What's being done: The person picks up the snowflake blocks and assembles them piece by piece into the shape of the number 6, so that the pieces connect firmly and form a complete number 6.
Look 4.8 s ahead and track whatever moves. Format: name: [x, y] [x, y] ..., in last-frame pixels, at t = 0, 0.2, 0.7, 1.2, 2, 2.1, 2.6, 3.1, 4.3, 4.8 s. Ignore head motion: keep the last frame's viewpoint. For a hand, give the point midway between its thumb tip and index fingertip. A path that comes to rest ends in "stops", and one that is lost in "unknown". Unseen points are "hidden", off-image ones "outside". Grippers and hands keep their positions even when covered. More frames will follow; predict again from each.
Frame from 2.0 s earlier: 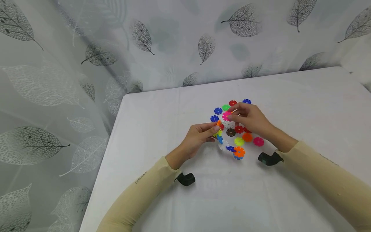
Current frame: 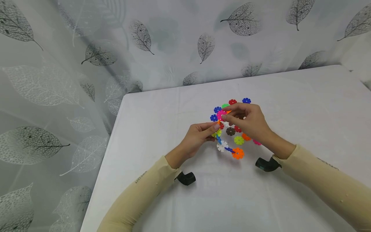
pink snowflake block: [221, 115] [222, 116] [220, 119] [218, 120] [214, 118] [213, 117] [212, 117] [213, 118] [215, 120] [217, 122]
red snowflake block: [248, 128] [248, 128] [248, 128] [248, 128] [248, 128] [248, 128] [248, 128] [247, 128] [230, 118] [226, 116]
left hand: [221, 126] [222, 126] [222, 125] [219, 122] [215, 119] [215, 119] [214, 118] [214, 119] [216, 121] [217, 123]
right hand: [225, 115] [225, 116] [223, 119] [225, 115] [252, 98] [250, 102] [248, 124] [251, 129] [236, 119] [230, 116]

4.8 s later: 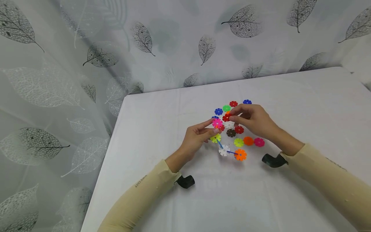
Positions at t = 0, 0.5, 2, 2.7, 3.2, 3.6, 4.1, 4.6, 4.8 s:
red snowflake block: [227, 118] [225, 118] [225, 121] [225, 122] [219, 119] [215, 118] [216, 118] stops
right hand: [231, 118] [230, 118] [231, 122] [229, 123] [236, 109] [249, 105] [248, 136] [249, 142] [248, 141]

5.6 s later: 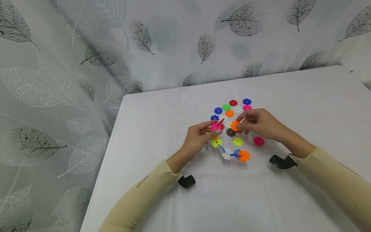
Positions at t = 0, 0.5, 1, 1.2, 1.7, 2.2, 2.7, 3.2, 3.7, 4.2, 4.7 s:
curved chain of multicolored snowflake blocks: [217, 143] [217, 144] [216, 143] [216, 142] [215, 143] [216, 144] [210, 148] [208, 145] [207, 143] [210, 141] [210, 142]
pink snowflake block: [216, 128] [216, 128] [217, 127] [217, 127] [216, 128] [215, 127] [209, 131] [206, 129] stops
orange snowflake block: [236, 126] [230, 118] [229, 119] [230, 119] [228, 119] [227, 120] [223, 124] [220, 123] [212, 118] [208, 114] [209, 115]
left hand: [221, 126] [220, 127] [220, 126] [220, 127] [220, 128] [221, 126] [223, 128] [220, 126] [213, 119] [208, 114] [209, 116]
right hand: [239, 126] [234, 118] [233, 117] [233, 117] [232, 118] [231, 118] [226, 122] [226, 120] [252, 103] [258, 114] [257, 142]

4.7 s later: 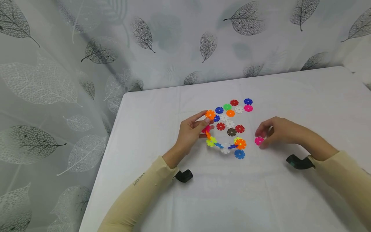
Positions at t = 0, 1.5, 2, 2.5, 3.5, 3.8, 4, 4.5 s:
curved chain of multicolored snowflake blocks: [212, 142] [219, 151] [219, 152] [220, 154] [218, 155] [212, 152] stops
pink snowflake block: [206, 130] [215, 137] [216, 139] [216, 139] [216, 142] [212, 141] [212, 142] [208, 140]
orange snowflake block: [210, 115] [222, 123] [222, 124] [224, 125] [223, 128] [222, 128] [220, 128] [214, 125]
pink snowflake block: [259, 140] [237, 125] [232, 124] [232, 123] [231, 126] [231, 128] [229, 128] [221, 126]
left hand: [210, 115] [222, 124] [223, 125] [224, 126] [224, 129] [223, 129] [224, 129] [218, 125]
right hand: [258, 142] [242, 124] [238, 124] [238, 124] [238, 128] [236, 131] [234, 132] [240, 115]

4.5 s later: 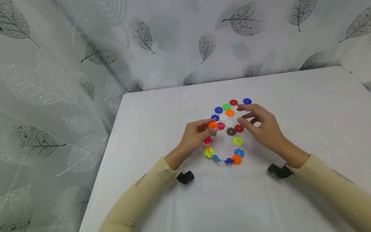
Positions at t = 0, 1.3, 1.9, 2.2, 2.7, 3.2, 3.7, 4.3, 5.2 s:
neon yellow snowflake block: [238, 141] [238, 141] [232, 130] [234, 122] [233, 123] [232, 123] [231, 124] [230, 126] [221, 122]
right hand: [239, 114] [240, 142] [235, 131] [238, 123] [237, 124] [237, 123] [236, 124] [234, 128] [238, 116]

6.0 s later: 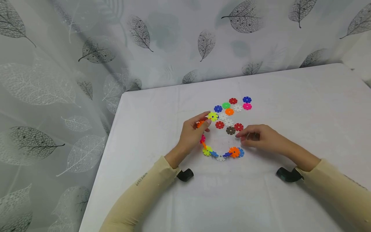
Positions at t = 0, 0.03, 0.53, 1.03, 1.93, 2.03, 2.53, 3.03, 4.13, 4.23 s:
curved chain of multicolored snowflake blocks: [207, 150] [207, 150] [207, 150] [207, 151] [212, 154] [212, 154] [213, 156] [215, 156] [218, 158] [218, 158]
pink snowflake block: [203, 139] [203, 139] [202, 138] [202, 139] [206, 142] [206, 142] [206, 144] [208, 144] [210, 147] [210, 147]
neon yellow snowflake block: [213, 117] [213, 117] [213, 116] [213, 117] [219, 119] [219, 120] [219, 120] [219, 121] stops
light blue snowflake block: [241, 152] [241, 152] [241, 152] [238, 143] [230, 122] [230, 122] [228, 122] stops
left hand: [212, 116] [212, 116] [212, 116] [212, 117] [217, 120] [217, 120] [217, 121] [218, 121] [220, 126] [220, 126]
right hand: [241, 141] [241, 143] [240, 152] [241, 143] [236, 123] [235, 123] [233, 124] stops

